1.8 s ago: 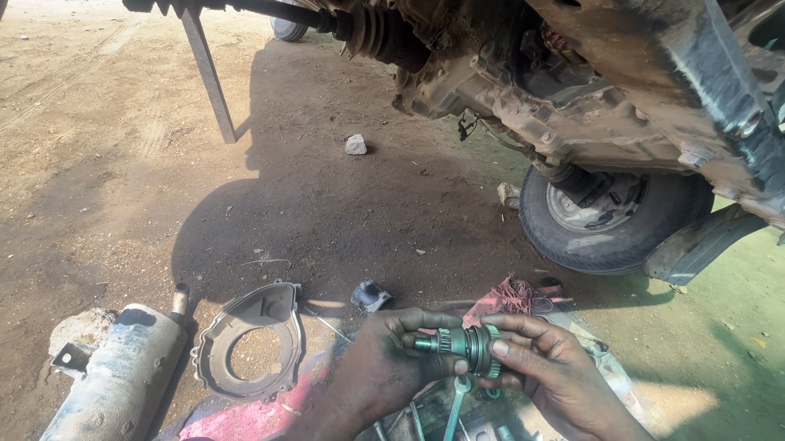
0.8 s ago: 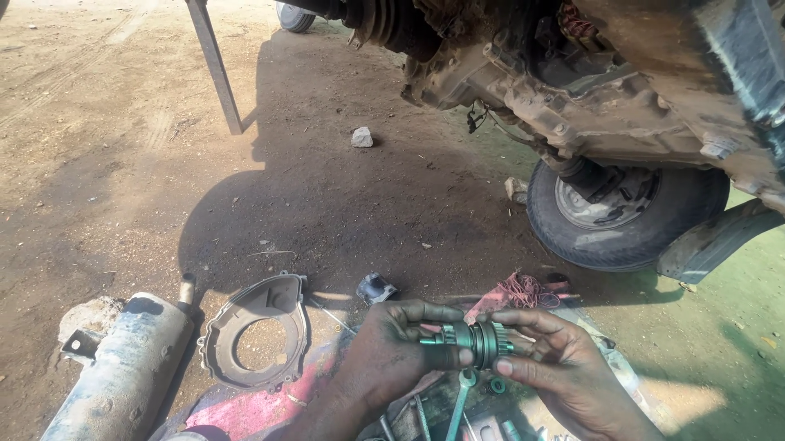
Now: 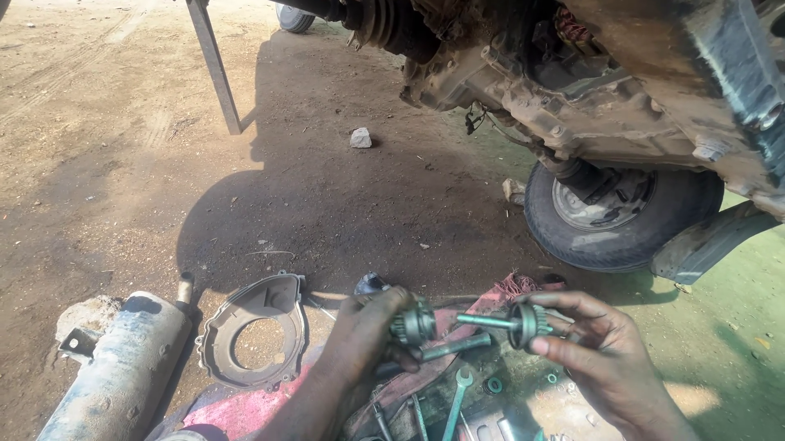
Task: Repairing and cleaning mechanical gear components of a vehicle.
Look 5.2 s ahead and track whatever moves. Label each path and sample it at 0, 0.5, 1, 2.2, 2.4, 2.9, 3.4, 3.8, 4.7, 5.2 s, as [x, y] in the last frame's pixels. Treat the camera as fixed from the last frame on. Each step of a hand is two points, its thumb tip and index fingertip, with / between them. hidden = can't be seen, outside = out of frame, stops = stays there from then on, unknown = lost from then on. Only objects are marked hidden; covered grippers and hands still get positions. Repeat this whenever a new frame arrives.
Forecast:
cupped metal gear with shaft: [525, 326] [500, 327] [474, 345] [464, 337] [466, 332] [467, 333] [468, 335] [469, 339] stops
small metal pinion gear: [413, 325] [427, 344] [440, 360] [426, 346] [428, 343] [428, 345] [432, 346] stops
left hand: [415, 301]/[426, 316] [478, 352]/[465, 324] [500, 387]/[478, 327] [483, 365]/[473, 349] [489, 357]/[478, 342] [483, 358]/[477, 345] [488, 360]/[477, 352] [492, 364]/[475, 357] [494, 367]/[478, 362] [493, 370]/[473, 364]
right hand: [537, 348]/[529, 309] [535, 310]/[494, 304] [506, 330]/[469, 331] [487, 343]/[467, 351] [478, 350]/[464, 353] [465, 377]/[456, 370] [463, 375]/[455, 370] [473, 357]/[459, 362] [471, 376]/[462, 369] [467, 379]/[460, 370]

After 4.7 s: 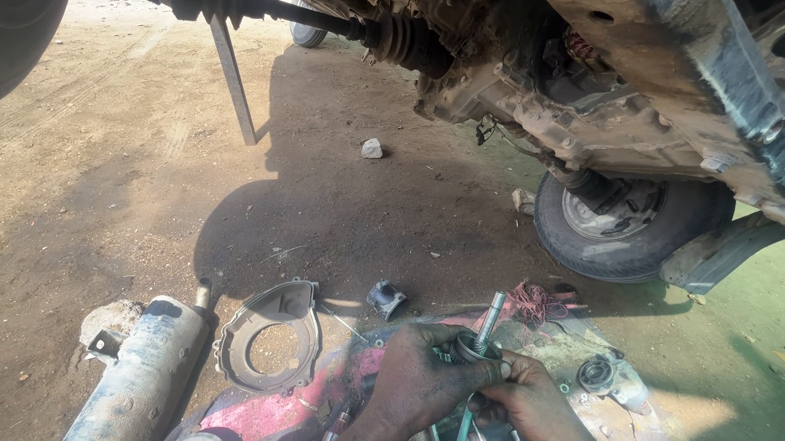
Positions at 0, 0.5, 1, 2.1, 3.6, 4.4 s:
cupped metal gear with shaft: [477, 348] [477, 349] [478, 351] [449, 316] [483, 402] [472, 398]
dirty yellow-green rag: hidden hidden hidden hidden outside [501, 420]
left hand: [501, 373]/[485, 368] [499, 376]/[480, 370] [499, 376]/[484, 369] [487, 324]/[460, 325] [472, 412]/[487, 381] outside/[494, 396]
right hand: [479, 384]/[469, 377] [474, 386]/[468, 377] [477, 380]/[470, 384] outside [492, 403]/[495, 405] [530, 409]/[508, 380]

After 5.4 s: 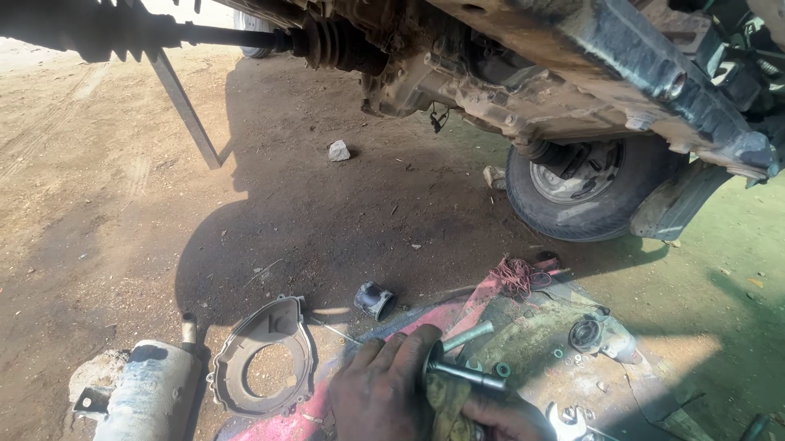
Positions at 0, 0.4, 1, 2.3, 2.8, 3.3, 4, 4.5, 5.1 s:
cupped metal gear with shaft: [437, 366] [417, 367] [435, 407] [422, 363] [423, 375] [424, 386] [439, 392] [439, 367] [440, 362]
dirty yellow-green rag: [451, 408] [501, 359] hidden [508, 338] [489, 358] [472, 376] [469, 389] [468, 393] [467, 399]
left hand: [432, 368]/[431, 334] [439, 387]/[426, 338] [444, 418]/[443, 379] [443, 399]/[439, 350] unknown
right hand: [461, 392]/[441, 376] [533, 332]/[515, 313] [454, 429]/[441, 415] [523, 346]/[502, 323] unknown

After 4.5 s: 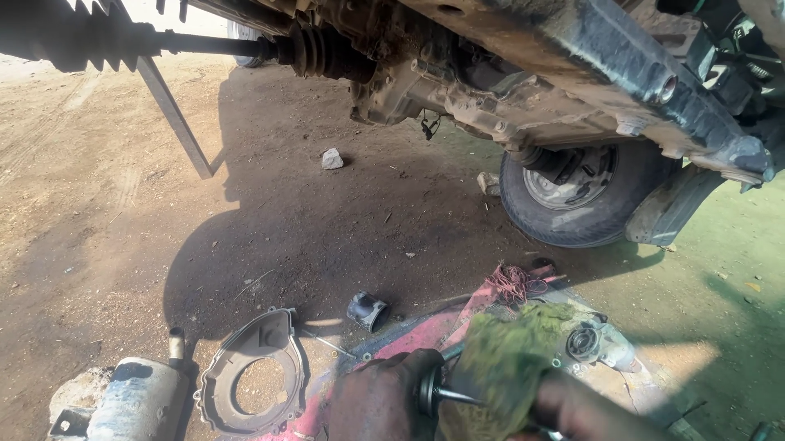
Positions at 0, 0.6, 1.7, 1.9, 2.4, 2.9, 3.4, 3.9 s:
cupped metal gear with shaft: [432, 390] [433, 386] [390, 362] [380, 352] [415, 393] [425, 408] [415, 399] [423, 405]
small metal pinion gear: hidden hidden [429, 399] [451, 384] [485, 345] [447, 400] [442, 399] [444, 406]
dirty yellow-green rag: [463, 415] [462, 422] [423, 417] [414, 416] [449, 417] hidden hidden hidden
left hand: [431, 405]/[438, 364] [417, 385]/[430, 350] [415, 340]/[410, 341] [418, 350]/[404, 337] [425, 423]/[415, 392] [437, 424]/[419, 397] [431, 431]/[416, 387] [433, 427]/[426, 383]

